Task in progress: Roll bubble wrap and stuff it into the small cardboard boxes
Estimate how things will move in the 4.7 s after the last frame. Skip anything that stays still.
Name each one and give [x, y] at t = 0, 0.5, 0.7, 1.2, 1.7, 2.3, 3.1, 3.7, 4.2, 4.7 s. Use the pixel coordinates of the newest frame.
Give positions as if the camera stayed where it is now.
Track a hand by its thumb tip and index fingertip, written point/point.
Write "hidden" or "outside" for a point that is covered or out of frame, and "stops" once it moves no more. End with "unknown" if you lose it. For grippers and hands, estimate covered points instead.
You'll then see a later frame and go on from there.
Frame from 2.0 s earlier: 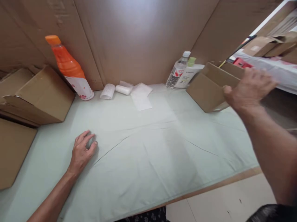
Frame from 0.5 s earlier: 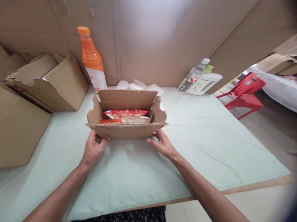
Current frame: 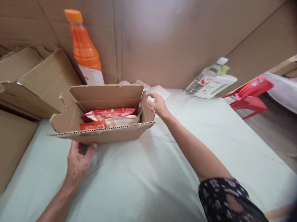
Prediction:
small cardboard box with red snack packets: [106, 116] [107, 116] [102, 116] [110, 107] [95, 94] stops
bubble wrap strip: [148, 96] [156, 117] [154, 133] [154, 133] [154, 133] [154, 133] [144, 162] [153, 152] [157, 155] [149, 165]
left hand: [96, 142]/[88, 138] [96, 143]/[89, 137] [96, 143]/[89, 136] [96, 131]/[92, 125] [88, 124]/[76, 114] [122, 153]/[123, 137] [135, 152]/[137, 141] [136, 161]/[142, 145] [140, 167]/[144, 151] [135, 178]/[140, 164]
right hand: [145, 101]/[144, 97] [158, 123]/[158, 116] [169, 141]/[168, 132] [135, 120]/[135, 111] [133, 113]/[133, 102] [160, 150]/[155, 142] [146, 188]/[137, 186] [156, 165]/[156, 150] [155, 182]/[150, 177] [153, 192]/[149, 184]

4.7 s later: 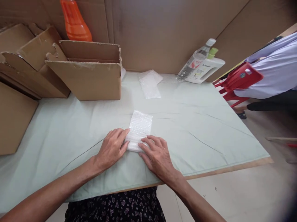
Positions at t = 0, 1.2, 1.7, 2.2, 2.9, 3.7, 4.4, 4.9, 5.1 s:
small cardboard box with red snack packets: [89, 72] [89, 72] [89, 72] [89, 72] [89, 72] [89, 72] [95, 73] [95, 118] [90, 121]
bubble wrap strip: [139, 131] [140, 127] [141, 130] [140, 129] [139, 134] [131, 144] [140, 139] [136, 101] [97, 119]
small flat bubble wrap sheet: [150, 88] [138, 79] [132, 77] stops
left hand: [127, 142]/[132, 132] [132, 142]/[138, 138] [130, 143]/[138, 139] [132, 145]/[138, 140] [131, 146]/[138, 141] [127, 146]/[120, 130] [84, 75]/[88, 71] [60, 147]/[69, 144] [60, 149]/[66, 149]
right hand: [141, 151]/[139, 146] [147, 85]/[146, 84] [159, 85]/[158, 83] [162, 89]/[159, 84] [145, 148]/[141, 142] [138, 150]/[136, 137] [146, 143]/[146, 142] [147, 113]/[151, 100] [106, 118]/[106, 117]

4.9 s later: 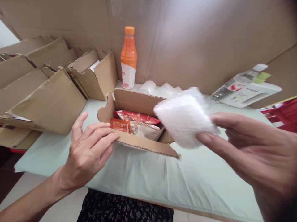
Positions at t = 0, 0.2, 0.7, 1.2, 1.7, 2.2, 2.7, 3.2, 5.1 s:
small cardboard box with red snack packets: [137, 123] [135, 125] [130, 123] [138, 120] [138, 116] [77, 108] [71, 102] stops
bubble wrap strip: [186, 118] [139, 125] [130, 128] [139, 127] [139, 127] [139, 127] [139, 127] hidden [84, 91]
left hand: [110, 140]/[119, 140] [109, 142]/[116, 143] [111, 140]/[117, 141] [107, 134]/[103, 122] [116, 150]/[107, 133] [88, 152]/[74, 138] [87, 155]/[90, 146] [85, 155]/[88, 147] [82, 101]/[81, 103]
right hand: [198, 131]/[200, 120] [147, 126]/[145, 125] [137, 128]/[138, 134] [162, 144]/[163, 133] [159, 131]/[158, 127] [103, 124]/[104, 110] [105, 134]/[103, 124] [116, 155]/[113, 141] [131, 163]/[125, 155]

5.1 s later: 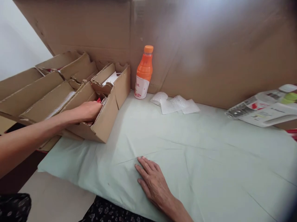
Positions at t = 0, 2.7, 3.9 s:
bubble wrap strip: [103, 102] [158, 71] hidden
left hand: [101, 113]/[100, 115] [144, 73]/[143, 73] [97, 70]/[94, 71]
right hand: [142, 178]/[135, 168] [184, 80]/[186, 75] [148, 106]/[148, 104]

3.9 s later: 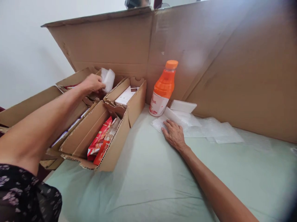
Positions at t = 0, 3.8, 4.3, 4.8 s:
folded bubble wrap piece: [108, 80] [179, 108] stops
right hand: [164, 127]/[163, 123] [202, 149]/[201, 143] [202, 157]/[204, 148] outside/[177, 164]

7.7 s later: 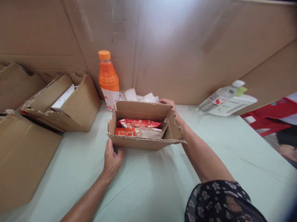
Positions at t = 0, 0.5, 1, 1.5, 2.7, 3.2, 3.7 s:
small cardboard box with red snack packets: [142, 126] [140, 128] [133, 122] stops
long bubble wrap strip: [151, 99] [197, 123] [164, 194] [162, 209] [161, 216] [147, 198] [147, 198]
left hand: [121, 147]/[118, 141] [119, 147]/[116, 135] [114, 151]/[106, 133] [146, 215]/[155, 206] [113, 137]/[105, 126] [111, 162]/[109, 150] [116, 170]/[120, 163]
right hand: [158, 100]/[158, 102] [214, 120]/[211, 119] outside [170, 180]/[164, 173] [165, 151]/[164, 150] [134, 150]/[132, 142] outside

